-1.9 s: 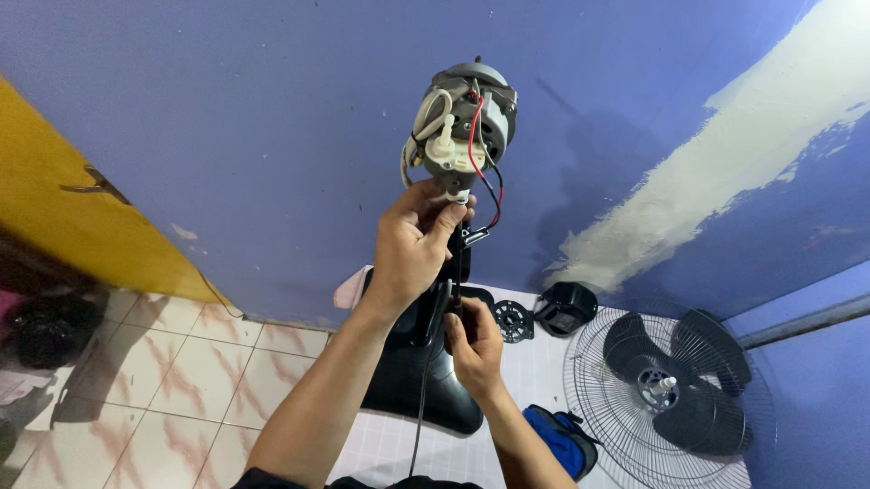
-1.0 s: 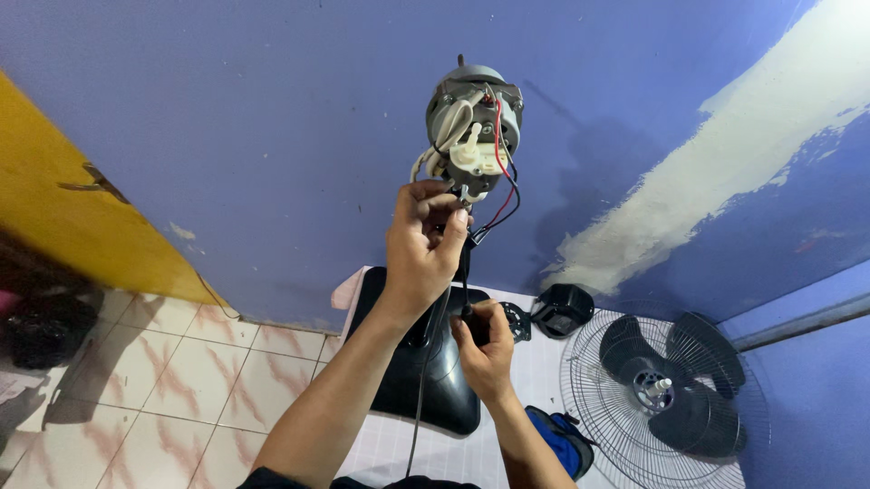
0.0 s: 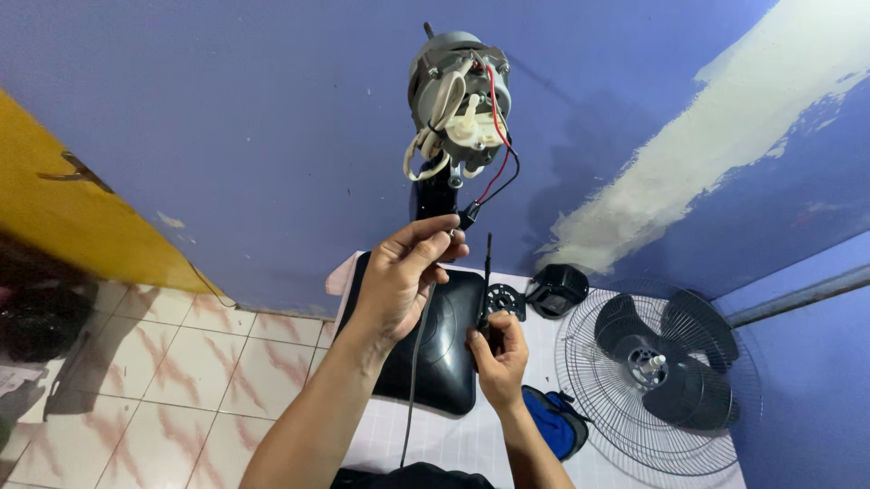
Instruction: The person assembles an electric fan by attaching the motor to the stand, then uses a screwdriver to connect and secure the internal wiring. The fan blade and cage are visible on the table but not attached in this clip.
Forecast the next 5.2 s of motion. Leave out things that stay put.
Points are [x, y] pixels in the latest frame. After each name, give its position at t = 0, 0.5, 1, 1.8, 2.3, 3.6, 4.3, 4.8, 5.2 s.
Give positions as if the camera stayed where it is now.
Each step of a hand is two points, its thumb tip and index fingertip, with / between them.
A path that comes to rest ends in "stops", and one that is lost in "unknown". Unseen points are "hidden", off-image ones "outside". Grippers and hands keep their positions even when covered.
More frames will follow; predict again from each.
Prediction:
dark-handled screwdriver: [485, 310] [534, 347] [568, 394] [570, 406] [568, 389] [529, 356] [508, 299] [539, 290] [546, 283]
small metal screw: [453, 234] [513, 294] hidden hidden hidden [510, 282] [507, 225] [540, 266] [542, 263]
left hand: [442, 237]/[454, 220] [502, 298]/[507, 293] [505, 360]/[506, 357] [540, 361]/[541, 363] [528, 324]/[527, 318] [506, 283]/[503, 275] [506, 232]/[507, 226] [543, 273]/[542, 272] [545, 268]/[544, 265]
right hand: [471, 329]/[483, 330] [523, 358]/[533, 357] [567, 418]/[576, 411] [568, 419]/[576, 414] [573, 414]/[576, 407] [523, 368]/[528, 354] [500, 315]/[509, 286] [527, 297]/[540, 272] [533, 287]/[542, 263]

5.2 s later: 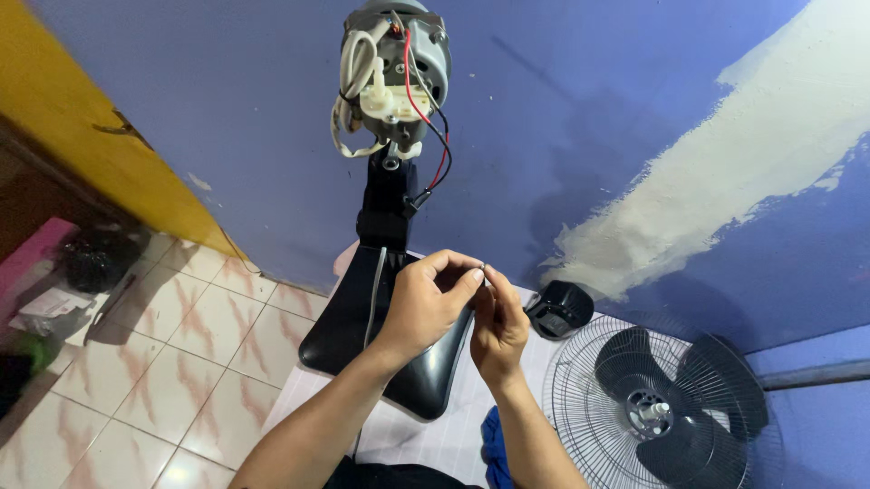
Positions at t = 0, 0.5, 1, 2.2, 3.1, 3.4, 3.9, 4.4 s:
dark-handled screwdriver: [491, 292] [498, 307] [503, 312] [420, 233] [413, 222] [414, 219] [421, 218] [407, 220]
grey fan motor with wires: [394, 76] [394, 76] [394, 76] [374, 78] stops
small metal screw: [484, 268] [485, 279] [487, 283] [396, 175] [393, 176] hidden hidden hidden
left hand: [477, 273]/[481, 270] [479, 284]/[482, 284] [420, 189]/[394, 171] [374, 156]/[382, 155] [371, 161]/[388, 161] [380, 163]/[388, 162] [394, 155]/[394, 165] [370, 159]/[391, 158]
right hand: [478, 295]/[488, 269] [484, 287]/[490, 279] [481, 292]/[488, 283] [396, 188]/[402, 180] [389, 183]/[397, 175] [394, 184]/[397, 175] [402, 188]/[407, 175] [384, 187]/[391, 177]

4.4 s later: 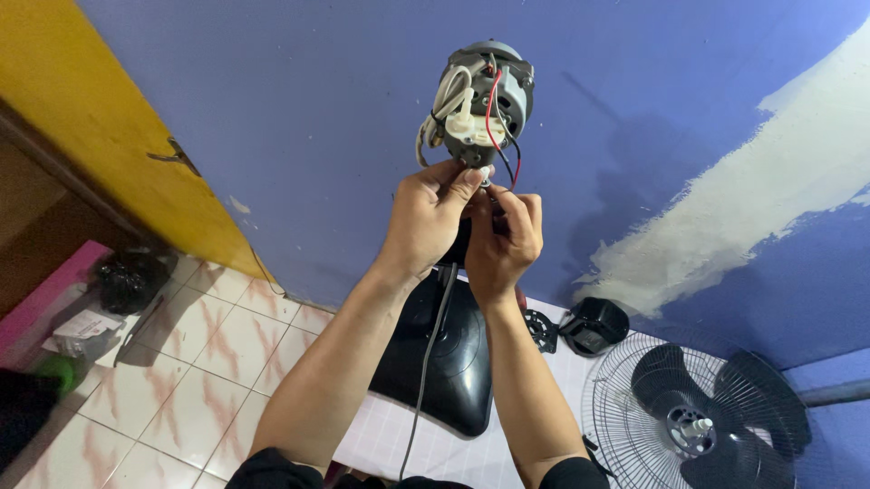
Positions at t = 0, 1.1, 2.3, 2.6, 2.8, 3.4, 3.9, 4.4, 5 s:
dark-handled screwdriver: [500, 224] [479, 222] [459, 284] stops
left hand: [479, 170]/[493, 170] [458, 169]/[472, 171] [456, 180]/[464, 172] [454, 170]/[469, 171] [452, 168]/[469, 168] [449, 169]/[469, 172] [449, 166]/[469, 168] [454, 173]/[473, 169] [461, 181]/[472, 168]
right hand: [479, 196]/[489, 187] [464, 193]/[475, 203] [446, 306]/[461, 293] [443, 303]/[462, 291] [445, 300]/[461, 298] [442, 307]/[456, 304] [452, 304]/[459, 296] stops

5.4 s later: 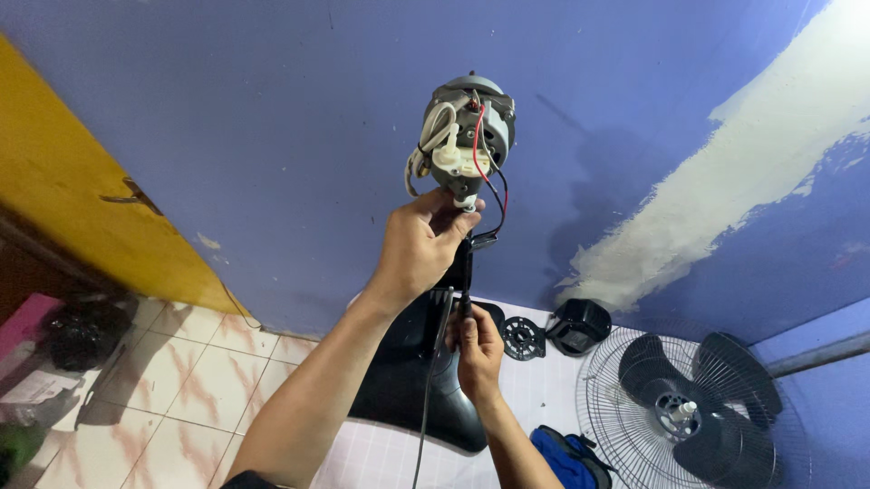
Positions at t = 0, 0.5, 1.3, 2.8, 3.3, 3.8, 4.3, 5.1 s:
left hand: [474, 215]/[475, 205] [459, 210]/[467, 202] [464, 208]/[479, 203] [466, 201]/[481, 200] stops
right hand: [468, 320]/[458, 309] [454, 331]/[459, 324] [459, 330]/[464, 316] [467, 328]/[463, 313] [461, 333]/[461, 321] [468, 340]/[465, 322] [477, 319]/[455, 313] [478, 321]/[453, 318]

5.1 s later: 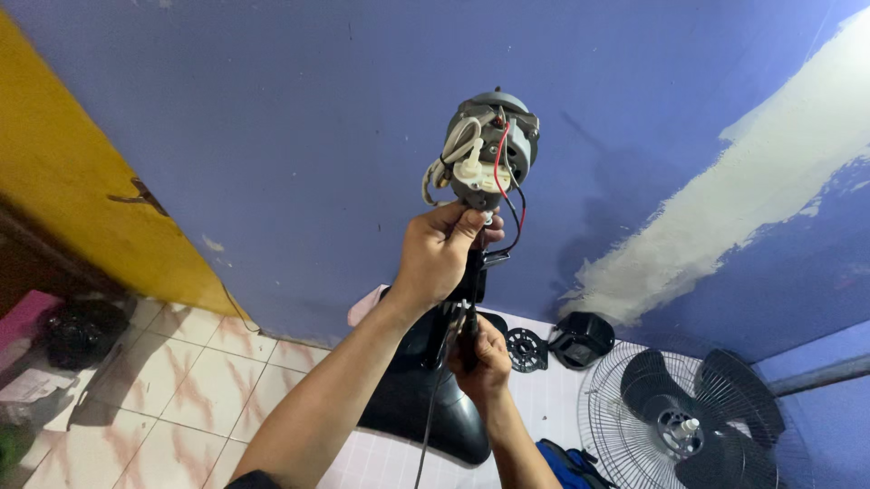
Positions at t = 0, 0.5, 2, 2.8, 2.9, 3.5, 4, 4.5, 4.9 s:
dark-handled screwdriver: [472, 314] [470, 311] [471, 317] [464, 320] [466, 317] [472, 312] [471, 325] [527, 385] [560, 419]
grey fan motor with wires: [491, 149] [486, 147] [486, 154] [487, 154] [485, 154] [483, 150] [482, 152] [500, 173] [500, 173]
left hand: [481, 212]/[496, 214] [480, 211]/[495, 213] [479, 214]/[494, 218] [477, 216]/[491, 220] [477, 214]/[491, 218] [475, 215]/[490, 218] [473, 213]/[488, 211] [482, 317]/[478, 313] [534, 393]/[532, 391]
right hand: [486, 332]/[460, 328] [466, 335]/[462, 316] [481, 339]/[460, 325] [478, 343]/[446, 332] [470, 348]/[455, 332] [467, 331]/[466, 317] [463, 343]/[465, 331] [517, 402]/[522, 405] [550, 430]/[566, 436]

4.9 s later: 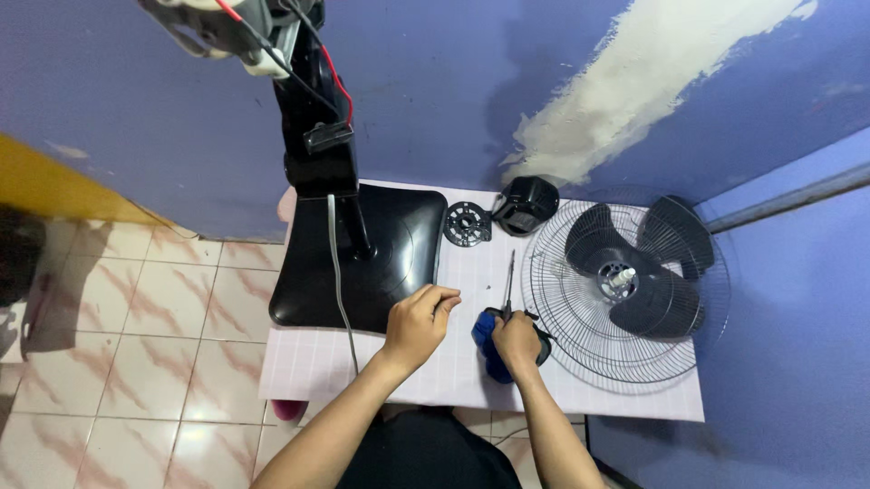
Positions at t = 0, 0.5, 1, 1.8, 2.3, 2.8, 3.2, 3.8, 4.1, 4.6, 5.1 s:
dark-handled screwdriver: [507, 307] [503, 351] stops
grey fan motor with wires: [231, 16] [231, 16] outside outside outside outside outside outside outside outside outside
left hand: [456, 299]/[454, 296] [420, 268]/[399, 280] [148, 54]/[118, 12] [181, 49]/outside [184, 72]/[204, 22] outside outside outside outside outside outside
right hand: [498, 318]/[514, 321] [503, 279]/[524, 274] [370, 185]/[376, 164] [316, 109]/[337, 74] [357, 114]/[384, 82] [281, 99]/[294, 34] [271, 87]/[271, 29] [256, 90]/[244, 25] [266, 90]/[250, 28] stops

